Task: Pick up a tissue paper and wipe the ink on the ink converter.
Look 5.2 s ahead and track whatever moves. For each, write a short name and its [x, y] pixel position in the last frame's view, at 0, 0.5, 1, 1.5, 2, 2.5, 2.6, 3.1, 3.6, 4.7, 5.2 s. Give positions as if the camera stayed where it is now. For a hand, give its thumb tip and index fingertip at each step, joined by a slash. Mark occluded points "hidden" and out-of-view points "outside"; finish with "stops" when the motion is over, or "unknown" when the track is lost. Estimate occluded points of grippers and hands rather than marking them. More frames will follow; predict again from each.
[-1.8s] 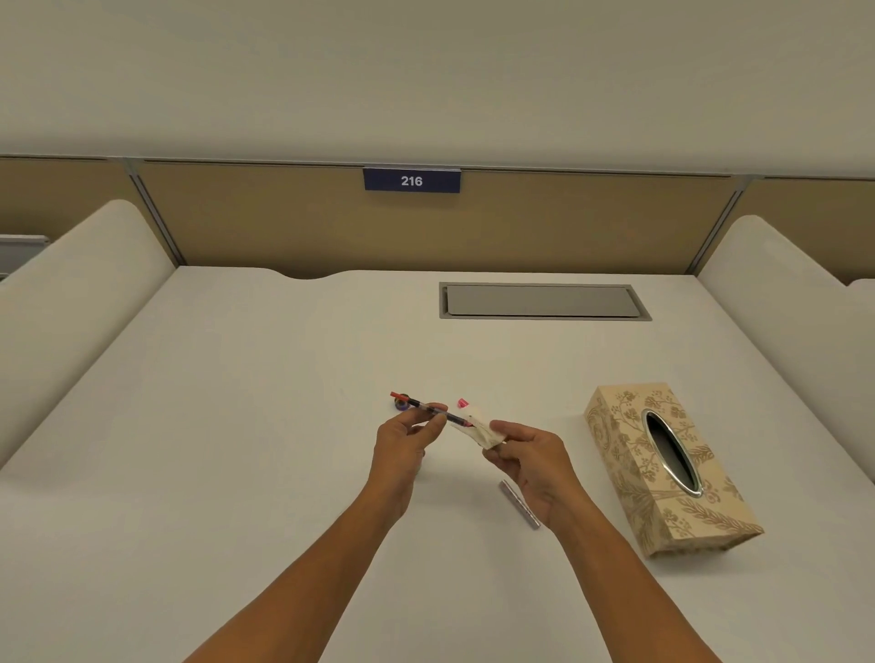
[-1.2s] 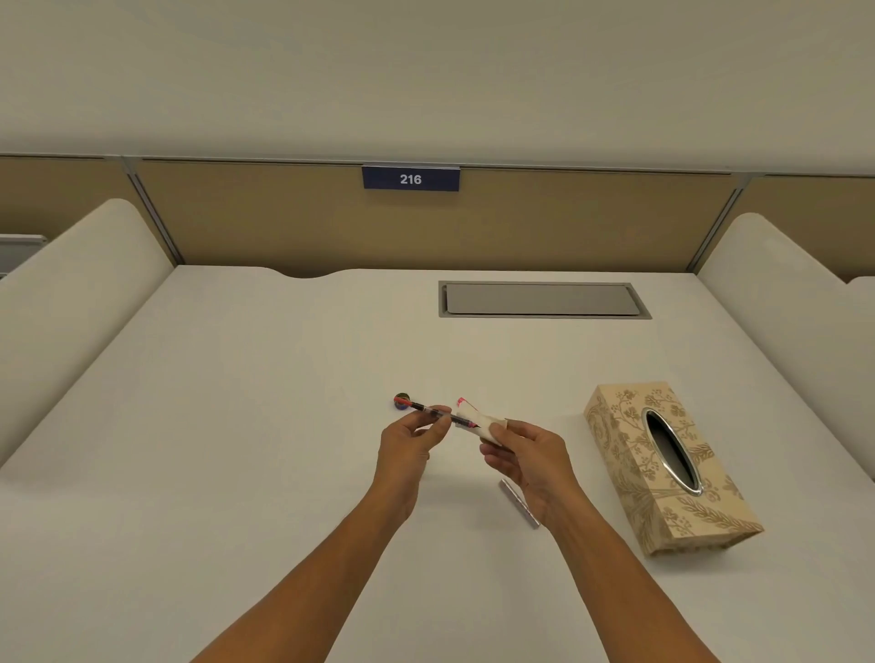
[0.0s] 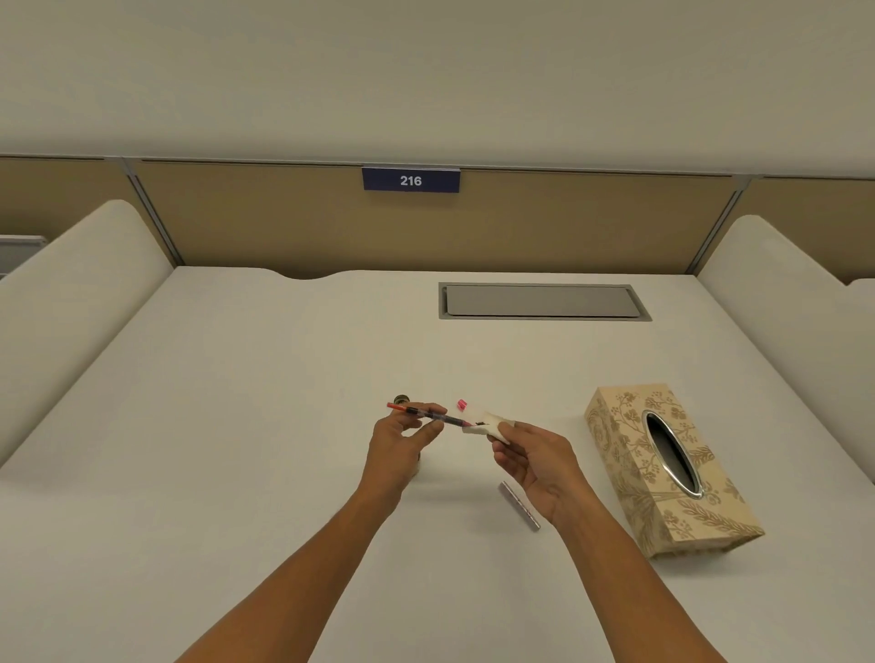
folded white tissue paper: [485, 425] [483, 426] [494, 416] [480, 411] [469, 415] [477, 418] [478, 419] [486, 424] [495, 420] [476, 416] [490, 413]
right hand: [498, 427]/[493, 427] [492, 434]/[490, 433] [501, 426]/[505, 417] [496, 427]/[494, 410] [479, 430]/[475, 413] [473, 431]/[476, 410] [474, 432]/[474, 420] [483, 431]/[486, 432] [495, 432]/[486, 425] [484, 419]/[503, 415] [495, 431]/[492, 416]

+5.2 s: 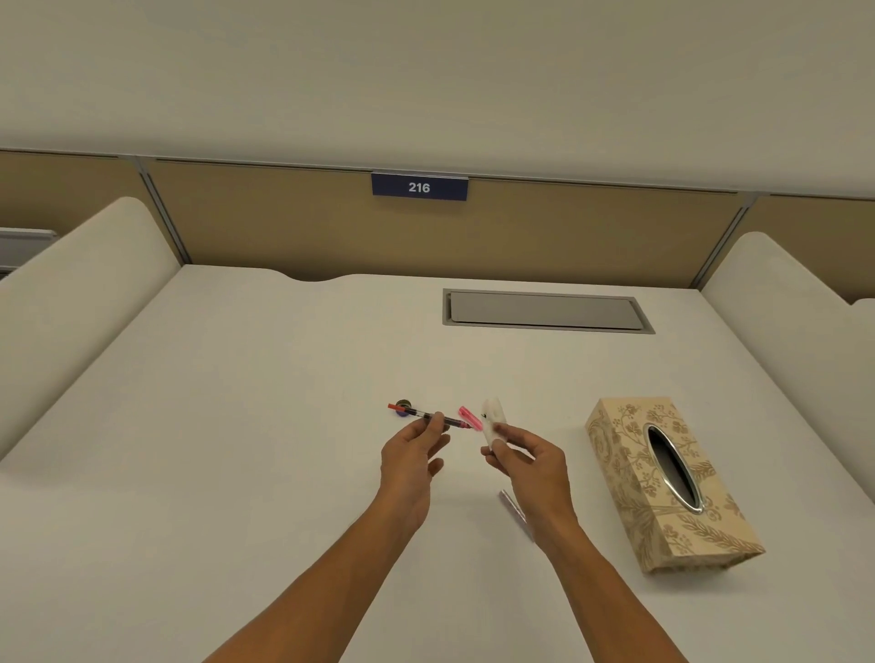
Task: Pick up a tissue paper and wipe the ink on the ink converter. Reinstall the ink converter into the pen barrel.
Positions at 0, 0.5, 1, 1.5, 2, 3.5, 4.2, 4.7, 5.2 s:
pen nib section with ink converter: [429, 417] [445, 420] [446, 423] [439, 430] [468, 468] [447, 432] [449, 431] [453, 439] [444, 436]
silvery pen barrel: [515, 515] [515, 515] [515, 515] [515, 515] [515, 515] [507, 497] [512, 449] [491, 444] [472, 442]
folded white tissue paper: [492, 421] [467, 425] [460, 447] [442, 445] hidden [409, 422] [405, 421] [416, 425] [417, 424]
left hand: [441, 415]/[447, 417] [456, 419]/[467, 419] [459, 425]/[469, 423] [448, 431]/[455, 430] [468, 454]/[471, 449] [430, 429]/[434, 428] [430, 428]/[431, 428] [445, 433]/[447, 431] [445, 435]/[446, 429]
right hand: [496, 439]/[494, 423] [477, 440]/[489, 427] [457, 442]/[474, 426] [492, 439]/[499, 422] [431, 424]/[435, 424] [502, 490]/[519, 484] [497, 449]/[497, 440] [477, 451]/[478, 442] [481, 431]/[471, 439]

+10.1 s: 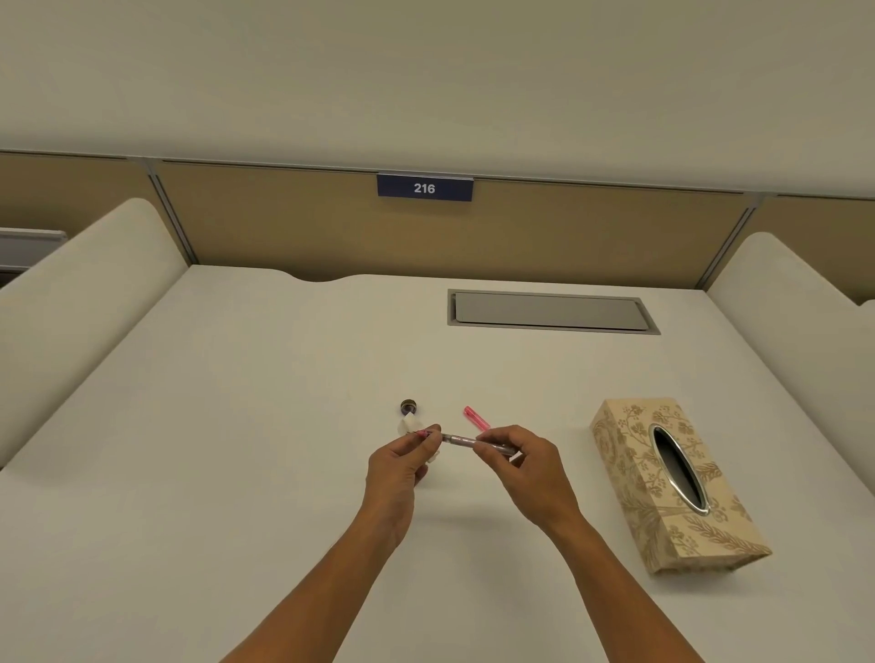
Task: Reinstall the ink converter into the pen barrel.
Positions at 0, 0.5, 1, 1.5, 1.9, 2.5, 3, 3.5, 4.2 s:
folded white tissue paper: [413, 424] [413, 424] [415, 425] [416, 424] [415, 425] [416, 419] [415, 419] [411, 419] [401, 439]
left hand: [439, 434]/[442, 429] [440, 433]/[443, 427] [442, 434]/[444, 429] [443, 433]/[446, 427] [444, 434]/[447, 428] [446, 434]/[449, 426] [444, 436]/[448, 428] [442, 434]/[445, 426] [410, 432]/[428, 436]

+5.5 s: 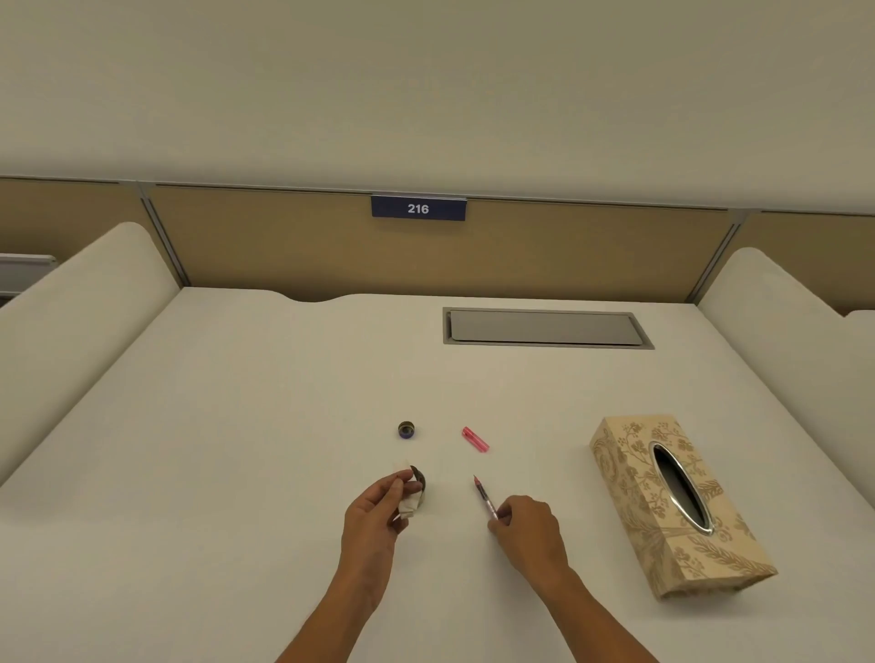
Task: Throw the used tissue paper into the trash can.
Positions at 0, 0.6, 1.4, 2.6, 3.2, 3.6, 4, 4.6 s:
folded white tissue paper: [410, 499] [419, 492] [454, 500] [479, 557] [556, 618] outside outside outside
left hand: [401, 485]/[414, 476] [414, 491]/[427, 476] [433, 526]/[426, 522] [474, 562]/[481, 542] [552, 611]/[561, 602] outside outside outside/[788, 660]
right hand: [493, 520]/[498, 519] [484, 512]/[500, 493] [464, 494]/[458, 501] [478, 559]/[492, 534] [559, 624]/[555, 593] outside/[660, 659] outside outside

